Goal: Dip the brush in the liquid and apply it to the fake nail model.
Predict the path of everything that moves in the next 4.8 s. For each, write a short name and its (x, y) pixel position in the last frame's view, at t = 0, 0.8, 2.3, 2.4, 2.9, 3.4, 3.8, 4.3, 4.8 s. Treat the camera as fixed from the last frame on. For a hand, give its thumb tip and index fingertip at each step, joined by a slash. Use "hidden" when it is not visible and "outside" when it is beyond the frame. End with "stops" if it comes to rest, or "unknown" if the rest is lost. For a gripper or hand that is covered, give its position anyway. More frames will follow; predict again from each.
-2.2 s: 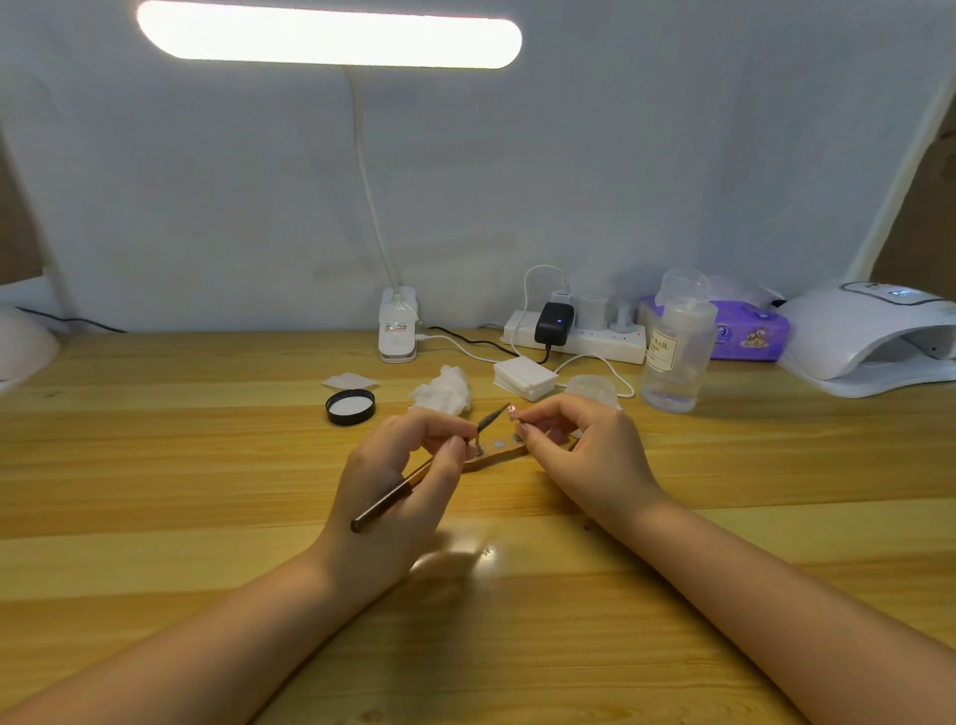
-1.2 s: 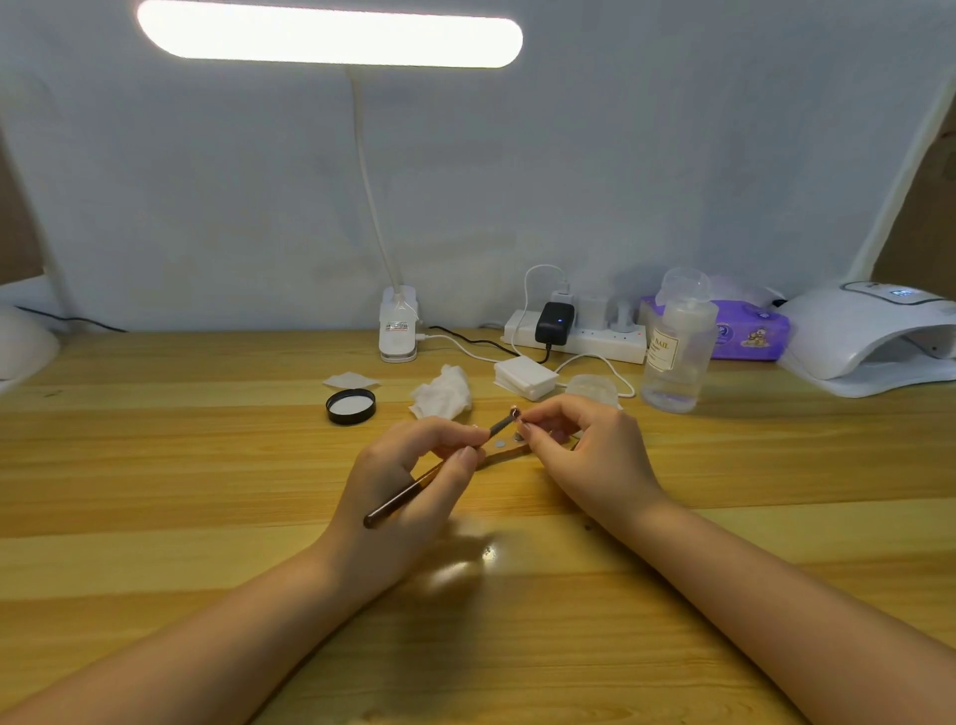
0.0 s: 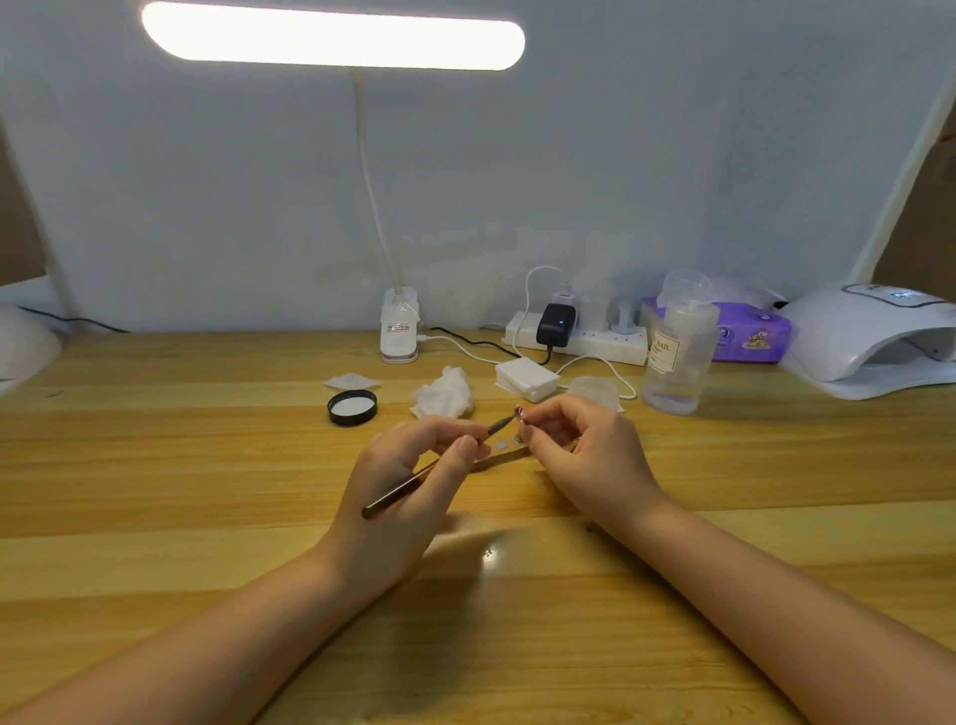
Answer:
brown-handled nail brush: (439, 463) (446, 438) (452, 444) (452, 444) (453, 445) (453, 446) (446, 446) (442, 468) (442, 482)
pink fake nail on metal peg: (521, 420) (512, 431) (518, 436) (518, 434) (519, 435) (520, 434) (509, 430) stops
pink fake nail on metal peg: (483, 447) (485, 447) (494, 454) (494, 454) (495, 453) (496, 455) (507, 449) (521, 423) (521, 421)
left hand: (475, 441)/(492, 433) (475, 473)/(480, 401) (481, 481)/(490, 416) (482, 481)/(490, 414) (481, 482)/(492, 416) (485, 477)/(489, 414) (484, 465)/(482, 418) (472, 444)/(482, 418) (472, 454)/(492, 451)
right hand: (521, 428)/(518, 419) (508, 438)/(508, 429) (512, 460)/(516, 461) (509, 461)/(505, 459) (488, 459)/(493, 448) (493, 457)/(488, 452) (506, 448)/(499, 442) (516, 429)/(515, 421) (515, 427)/(514, 419)

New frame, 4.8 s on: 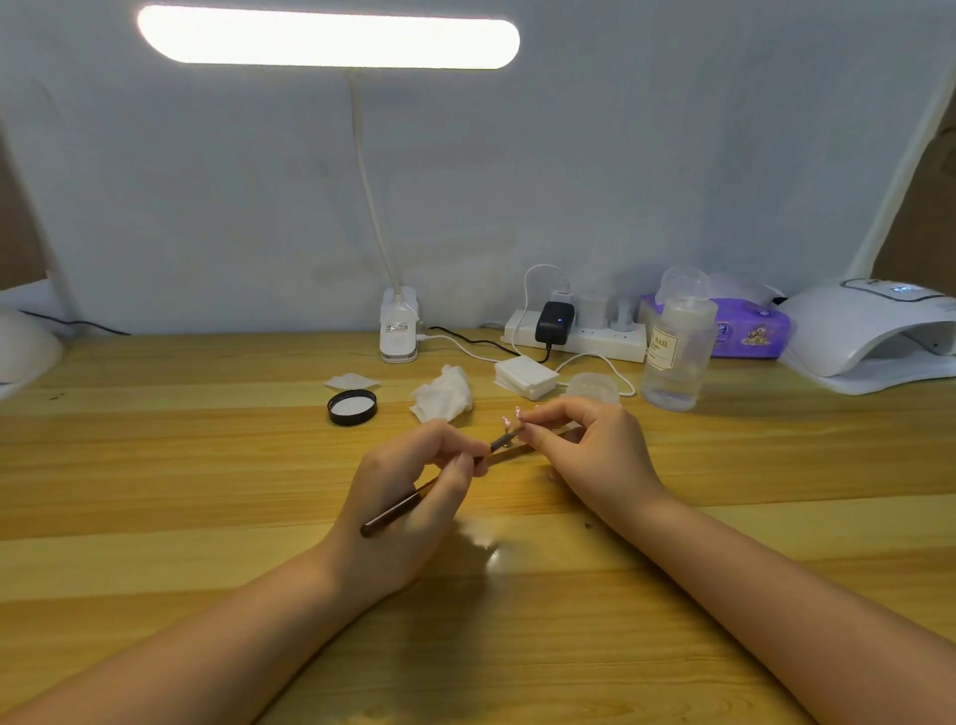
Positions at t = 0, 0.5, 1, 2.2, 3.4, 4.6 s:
brown-handled nail brush: (441, 480) (436, 473) (438, 461) (436, 460) (445, 476) (435, 460)
left hand: (471, 452)/(491, 449) (459, 440)/(483, 438) (459, 433)/(482, 422) (459, 432)/(480, 421) (473, 452)/(490, 450) (455, 432)/(479, 429)

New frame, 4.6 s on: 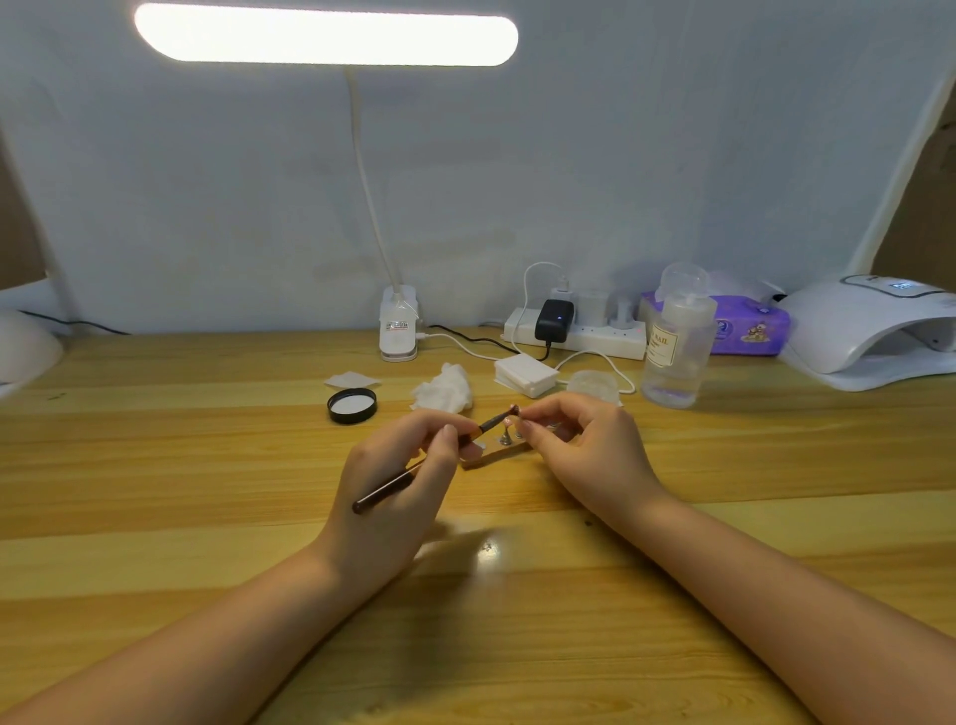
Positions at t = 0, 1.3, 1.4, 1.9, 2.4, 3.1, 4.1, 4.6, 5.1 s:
left hand: (454, 429)/(479, 427) (462, 433)/(482, 425) (463, 435)/(486, 430) (476, 442)/(490, 428) (471, 442)/(485, 425) (462, 433)/(478, 431) (458, 431)/(476, 426) (467, 437)/(485, 425) (471, 435)/(485, 423)

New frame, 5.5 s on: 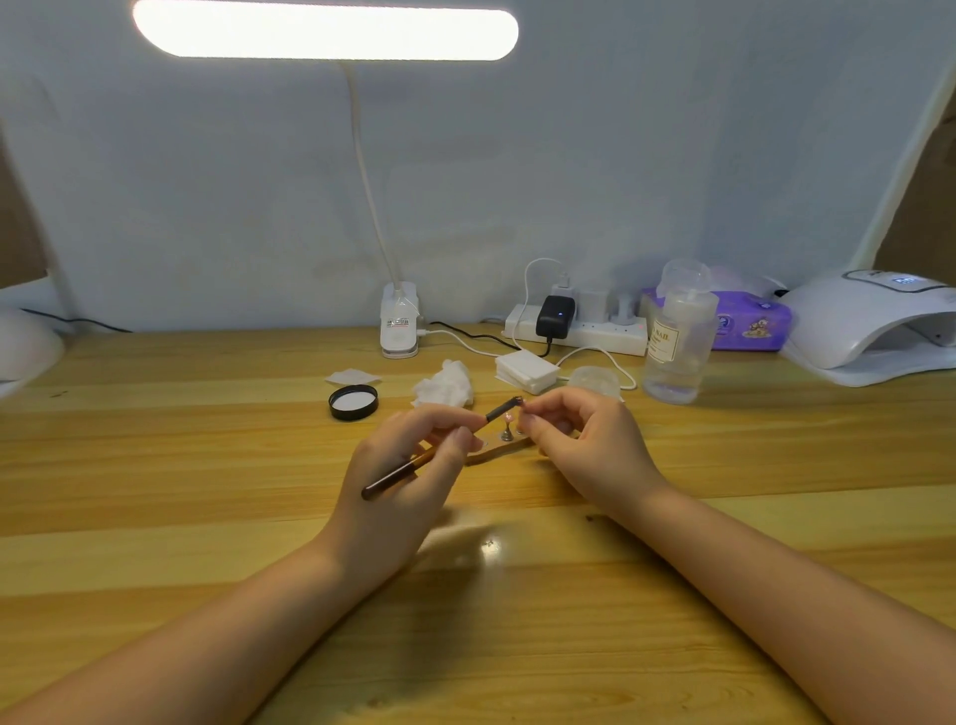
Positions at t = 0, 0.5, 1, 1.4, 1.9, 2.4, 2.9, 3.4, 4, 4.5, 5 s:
brown-handled nail brush: (441, 447) (433, 448) (445, 454) (441, 450) (438, 451) (447, 454) (428, 434) (450, 428) (455, 431) (465, 437) (464, 436)
pink fake nail on metal peg: (524, 408) (523, 408) (524, 409) (525, 407) (524, 407) (526, 408) (523, 404) (525, 410) (491, 448) (503, 445) (489, 451)
left hand: (471, 433)/(483, 423) (465, 431)/(477, 421) (475, 434)/(485, 421) (473, 434)/(483, 422) (474, 434)/(482, 421) (478, 436)/(491, 423) (458, 416)/(471, 410) (473, 463)/(478, 397) (460, 472)/(487, 402) (477, 475)/(498, 408) (492, 473)/(483, 402)
right hand: (518, 417)/(513, 409) (516, 416)/(513, 408) (517, 417)/(515, 410) (517, 417)/(514, 409) (519, 417)/(516, 408) (519, 416)/(516, 410) (518, 413)/(515, 407) (511, 419)/(515, 414) (492, 454)/(487, 443) (497, 454)/(494, 451) (502, 465)/(488, 453)

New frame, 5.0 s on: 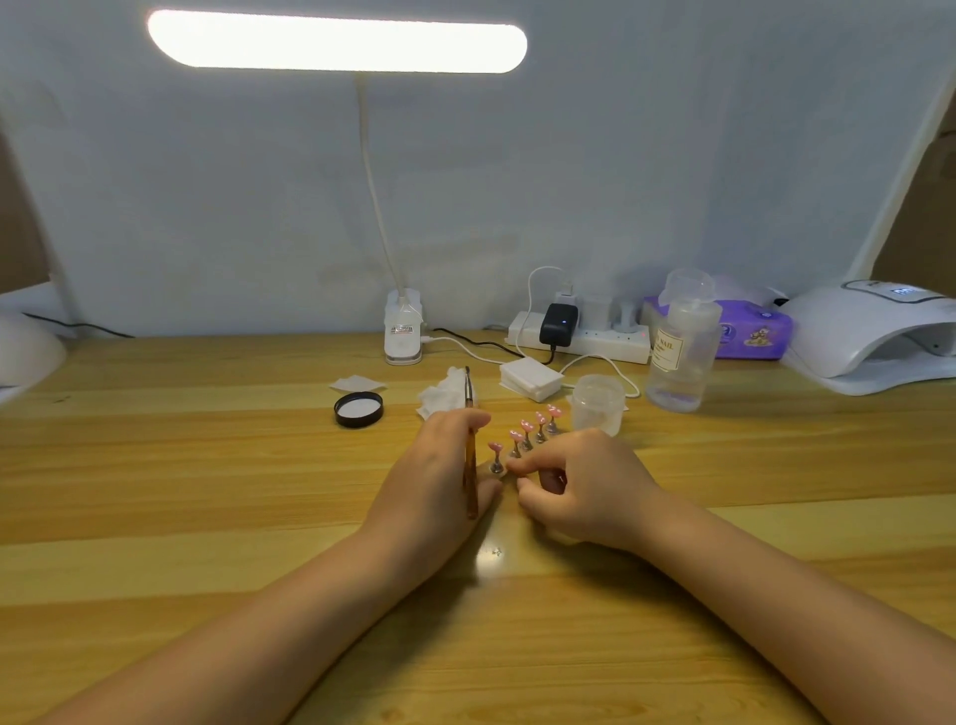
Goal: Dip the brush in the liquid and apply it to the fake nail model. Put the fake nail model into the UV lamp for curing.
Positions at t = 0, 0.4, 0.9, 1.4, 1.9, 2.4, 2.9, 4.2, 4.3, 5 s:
brown-handled nail brush: (471, 444) (445, 433) (439, 423) (415, 404) (484, 319) (774, 391) (775, 412) (778, 407) stops
wooden stand with pink fake nails: (526, 450) (511, 455) (507, 463) (510, 413) (648, 347) (948, 377) outside (889, 363) stops
pink fake nail on metal peg: (515, 442) (498, 450) (488, 454) (487, 407) (623, 335) (949, 364) outside hidden hidden hidden
pink fake nail on metal peg: (496, 459) (472, 458) (461, 453) (458, 411) (587, 331) (921, 353) (953, 357) hidden hidden hidden
left hand: (499, 481)/(489, 410) (466, 477)/(469, 404) (449, 470)/(464, 413) (448, 436)/(435, 370) (530, 333)/(512, 286) (800, 382)/(813, 383) (793, 415)/(804, 396) (804, 413)/(809, 389) (801, 413)/(806, 389) (801, 403)/(799, 386)
right hand: (509, 473)/(495, 461) (550, 441)/(580, 439) (543, 475)/(554, 455) (563, 432)/(553, 389) (720, 394)/(731, 351) outside outside (938, 311)/(943, 306) (896, 303)/(893, 274) (865, 293)/(871, 287)

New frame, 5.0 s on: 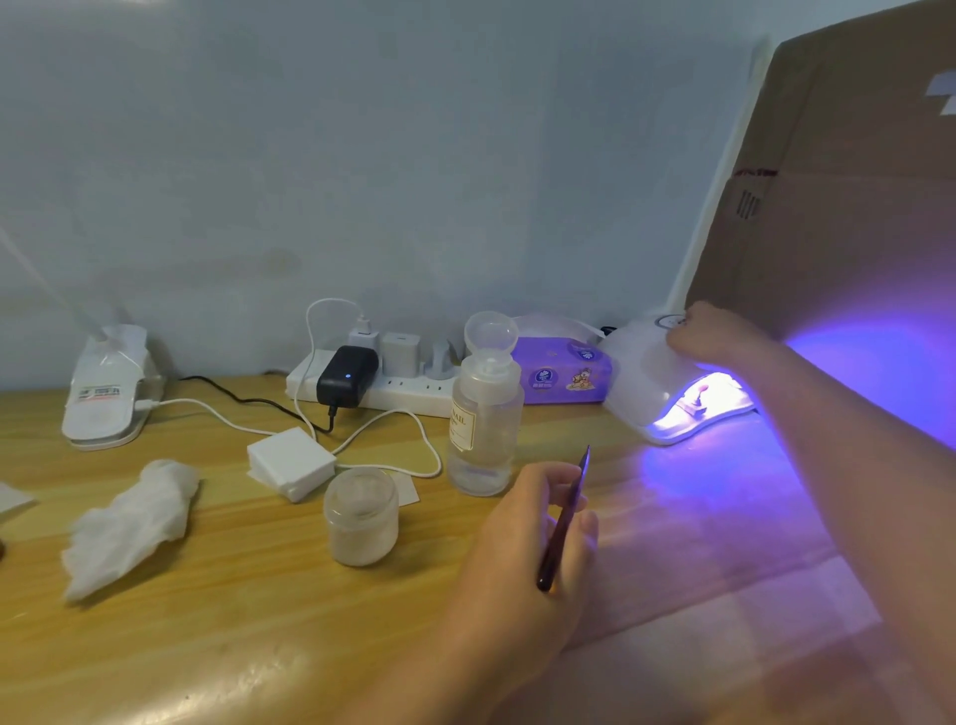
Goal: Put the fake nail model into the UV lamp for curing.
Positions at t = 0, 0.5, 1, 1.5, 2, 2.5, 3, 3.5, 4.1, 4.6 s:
brown-handled nail brush: (566, 517) (559, 509) (551, 538) (94, 495) outside outside outside outside outside outside
left hand: (597, 519)/(597, 488) (588, 505)/(582, 498) (566, 522)/(587, 523) outside/(6, 644) outside outside outside outside outside outside
right hand: (677, 335)/(682, 327) (669, 408)/(661, 382) (605, 515)/(523, 466) (190, 492)/(100, 397) outside outside outside outside outside outside

